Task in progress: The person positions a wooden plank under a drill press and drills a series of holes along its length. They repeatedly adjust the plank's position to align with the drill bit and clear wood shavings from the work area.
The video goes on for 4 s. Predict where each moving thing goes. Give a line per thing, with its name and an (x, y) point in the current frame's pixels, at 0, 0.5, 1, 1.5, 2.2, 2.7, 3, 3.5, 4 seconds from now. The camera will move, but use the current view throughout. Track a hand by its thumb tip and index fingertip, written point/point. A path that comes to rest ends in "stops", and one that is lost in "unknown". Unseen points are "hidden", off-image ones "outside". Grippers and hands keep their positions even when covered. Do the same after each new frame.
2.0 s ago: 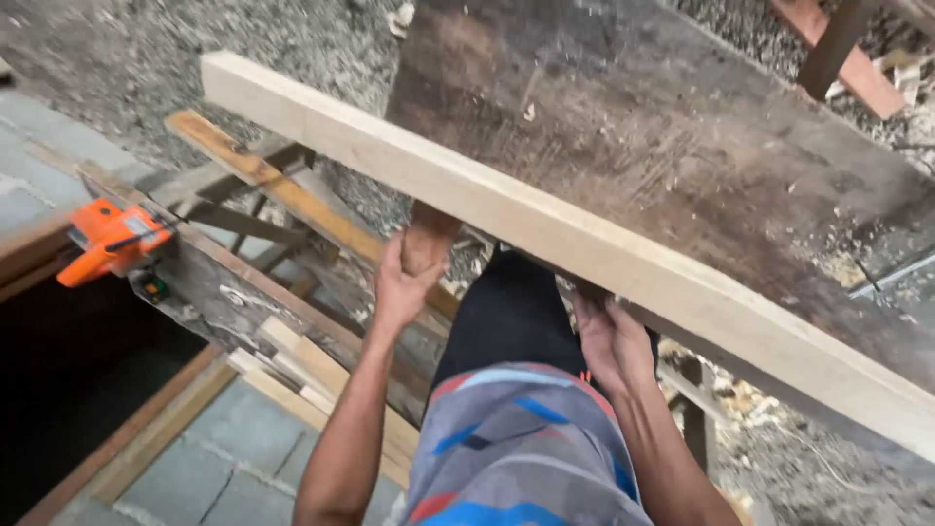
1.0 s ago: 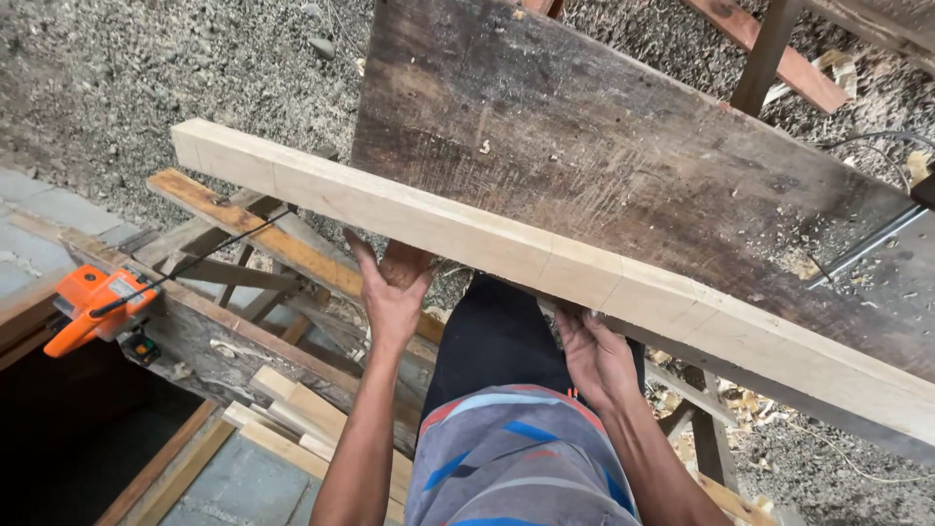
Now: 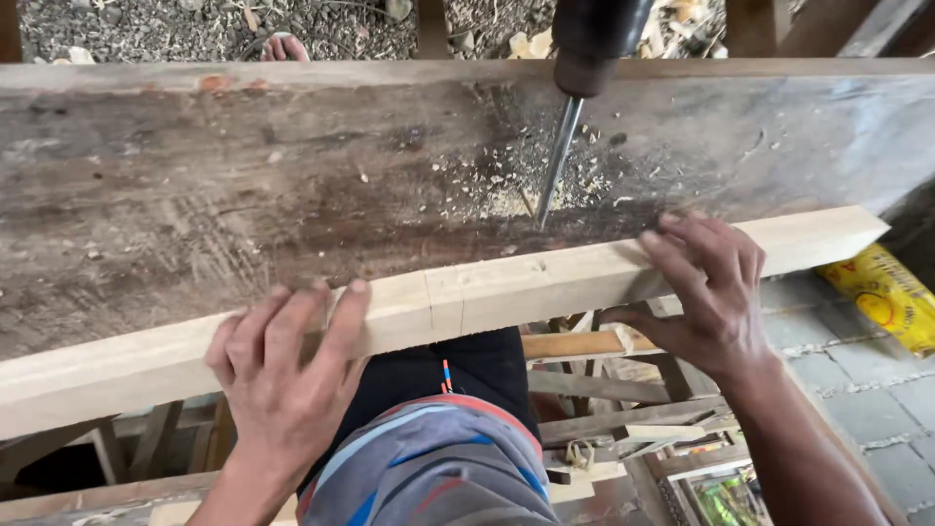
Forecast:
long pale wooden plank with pencil marks: (383, 316) (365, 280) (361, 264) (361, 260) (360, 258) (360, 257) (358, 258) (359, 272) (372, 345)
left hand: (350, 303)/(361, 297) (317, 280)/(344, 247) (321, 260)/(343, 232) (321, 245)/(342, 225) (311, 264)/(341, 223) (313, 263)/(341, 220) (316, 266)/(340, 219) (349, 287)/(342, 230) (341, 363)/(362, 356)
right hand: (604, 310)/(652, 246) (620, 256)/(641, 205) (640, 240)/(651, 185) (639, 238)/(650, 185) (651, 231)/(652, 182) (652, 224)/(654, 182) (657, 220)/(656, 180) (639, 242)/(650, 192) (655, 306)/(647, 308)

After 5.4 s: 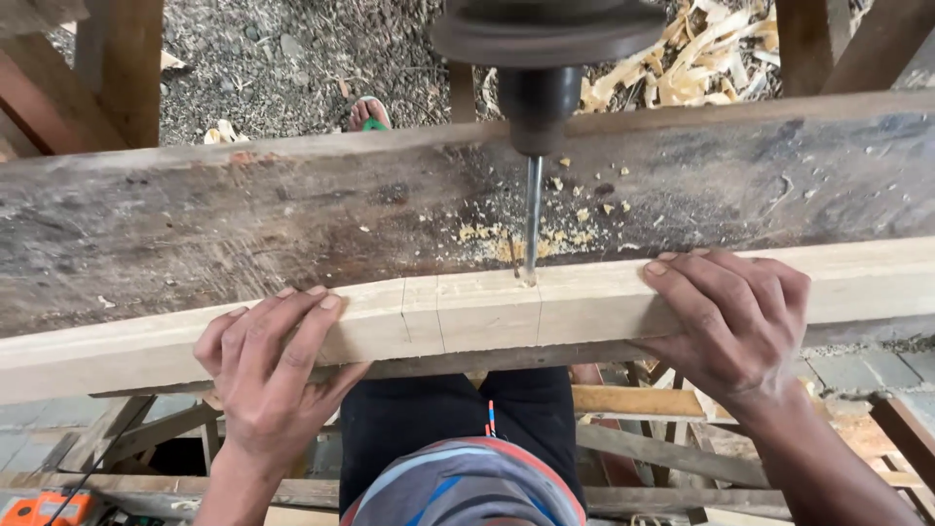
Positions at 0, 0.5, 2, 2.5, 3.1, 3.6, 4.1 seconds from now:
long pale wooden plank with pencil marks: (356, 323) (352, 304) (337, 284) (343, 297) (375, 399) (377, 409) (365, 423)
left hand: (368, 357)/(332, 300) (360, 340)/(326, 285) (347, 321)/(309, 265) (355, 329)/(316, 282) (446, 426)/(416, 412) (588, 427)/(576, 421) (280, 427)/(245, 414)
right hand: (615, 325)/(650, 268) (673, 268)/(647, 255) (650, 270)/(650, 229) (627, 291)/(646, 241) (672, 379)/(644, 388) (669, 394)/(644, 406) (631, 390)/(645, 407)

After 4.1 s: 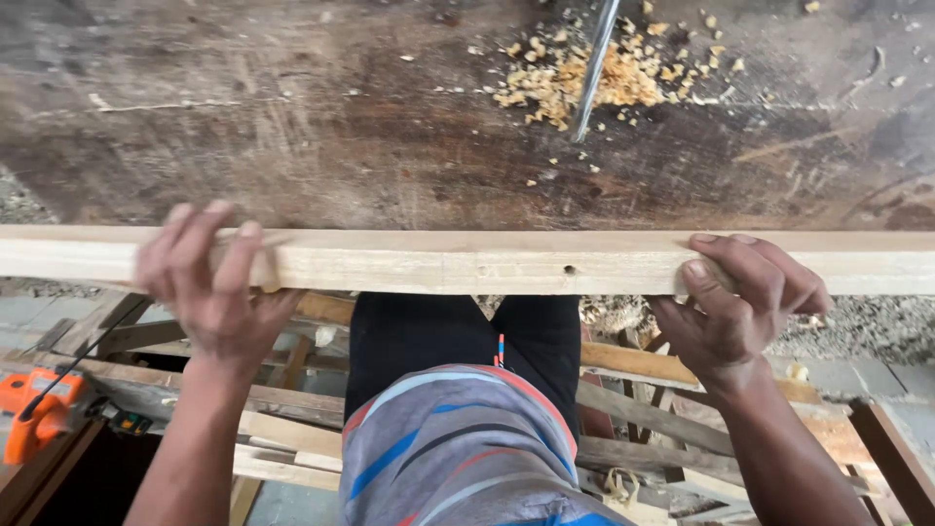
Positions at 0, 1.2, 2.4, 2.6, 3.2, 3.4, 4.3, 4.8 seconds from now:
long pale wooden plank with pencil marks: (387, 262) (476, 128) (474, 102) (473, 96) (476, 82) (476, 100) (464, 137) (460, 119)
left hand: (295, 259)/(260, 232) (345, 99)/(349, 91) (330, 73)/(342, 75) (332, 68)/(339, 68) (329, 54)/(338, 57) (355, 88)/(341, 69) (362, 145)/(340, 107) (364, 149)/(336, 93)
right hand: (671, 272)/(688, 282) (747, 188)/(807, 114) (806, 113)/(816, 75) (853, 81)/(821, 66) (879, 62)/(838, 49) (827, 108)/(835, 66) (722, 188)/(782, 119) (729, 170)/(790, 98)

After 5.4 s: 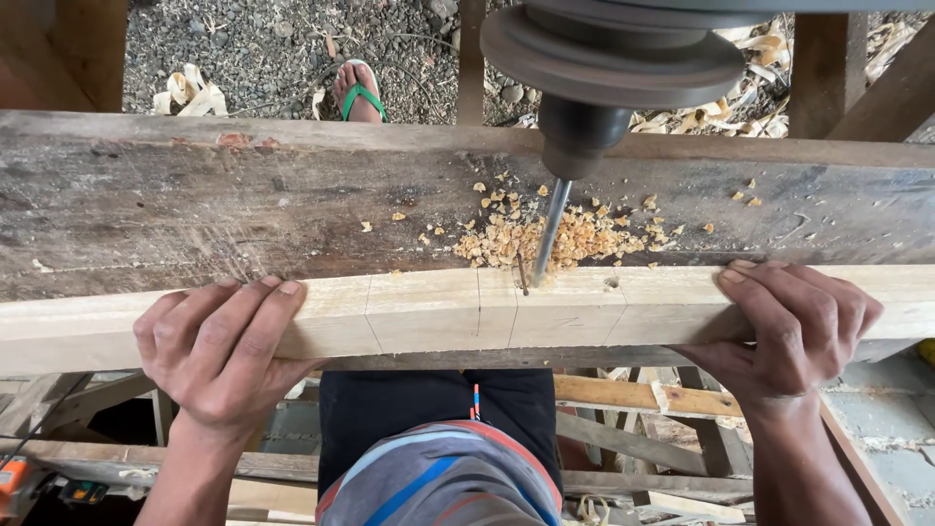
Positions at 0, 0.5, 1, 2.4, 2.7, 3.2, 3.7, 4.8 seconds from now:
long pale wooden plank with pencil marks: (424, 311) (425, 306) (424, 301) (426, 331) (426, 320) (428, 310) (431, 307) (443, 313)
left hand: (327, 348)/(297, 290) (299, 318)/(295, 286) (292, 308)/(289, 279) (311, 327)/(304, 310) (346, 362)/(305, 301) (343, 354)/(302, 286) (316, 308)/(300, 279) (355, 357)/(320, 290)
right hand: (683, 347)/(727, 281) (692, 325)/(732, 277) (689, 329)/(740, 270) (675, 349)/(726, 293) (709, 316)/(735, 284) (730, 303)/(742, 275) (754, 303)/(749, 276) (804, 285)/(754, 273)

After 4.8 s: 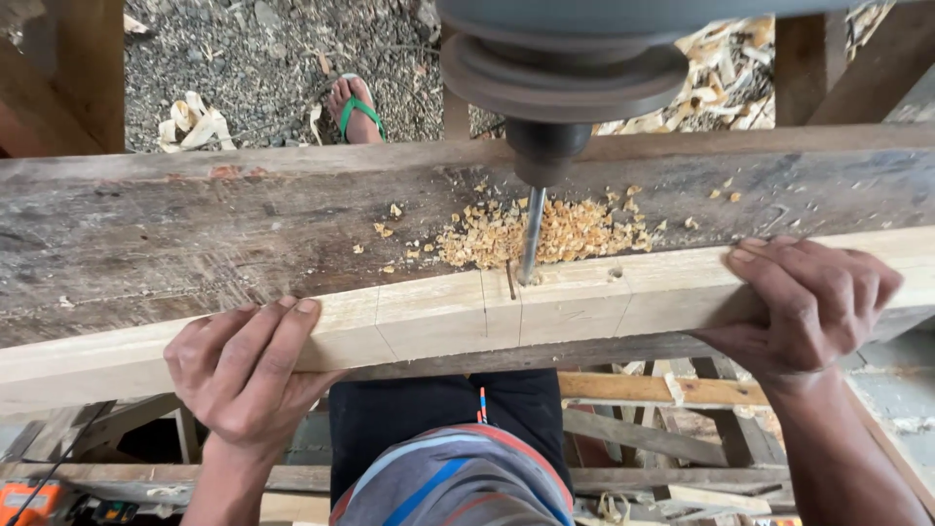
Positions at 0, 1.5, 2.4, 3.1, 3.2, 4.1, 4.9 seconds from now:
long pale wooden plank with pencil marks: (430, 317) (419, 313) (410, 322) (409, 315) (408, 314) (402, 308) (412, 333)
left hand: (347, 365)/(310, 302) (335, 362)/(293, 300) (323, 361)/(290, 309) (325, 363)/(285, 301) (324, 359)/(283, 299) (279, 327)/(275, 291) (342, 374)/(299, 325)
right hand: (786, 268)/(735, 259) (753, 277)/(729, 263) (668, 327)/(702, 280) (679, 314)/(704, 272) (663, 334)/(706, 271) (674, 331)/(715, 259) (686, 319)/(707, 274)

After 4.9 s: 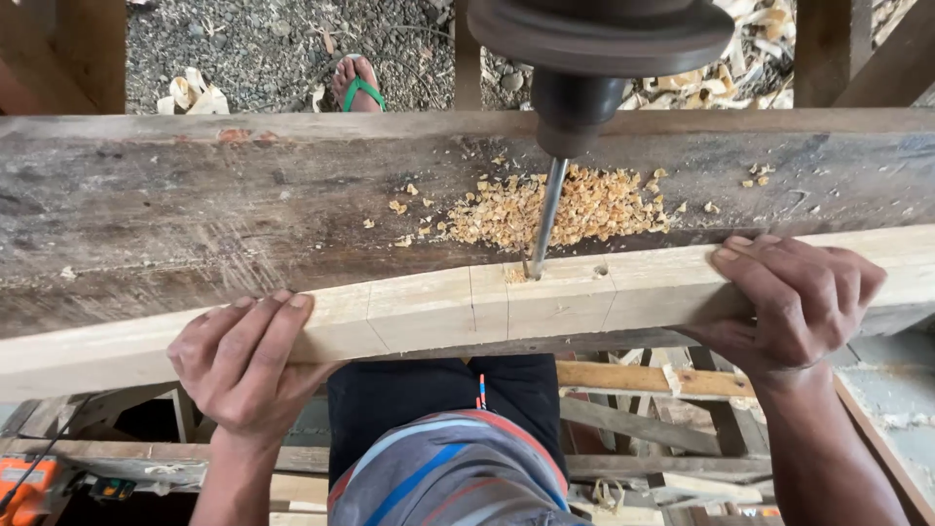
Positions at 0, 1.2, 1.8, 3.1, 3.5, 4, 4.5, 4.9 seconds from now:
long pale wooden plank with pencil marks: (419, 311) (417, 288) (418, 284) (421, 284) (418, 283) (430, 289) (417, 303) (365, 371)
left hand: (347, 351)/(303, 300) (333, 336)/(293, 276) (324, 333)/(287, 266) (316, 321)/(286, 262) (323, 330)/(287, 264) (333, 341)/(295, 268) (314, 342)/(287, 287) (498, 398)/(490, 352)
right hand: (699, 302)/(722, 257) (763, 244)/(733, 243) (770, 245)/(738, 243) (767, 264)/(740, 241) (757, 267)/(740, 243) (720, 305)/(755, 246) (737, 292)/(723, 266) (571, 388)/(622, 322)

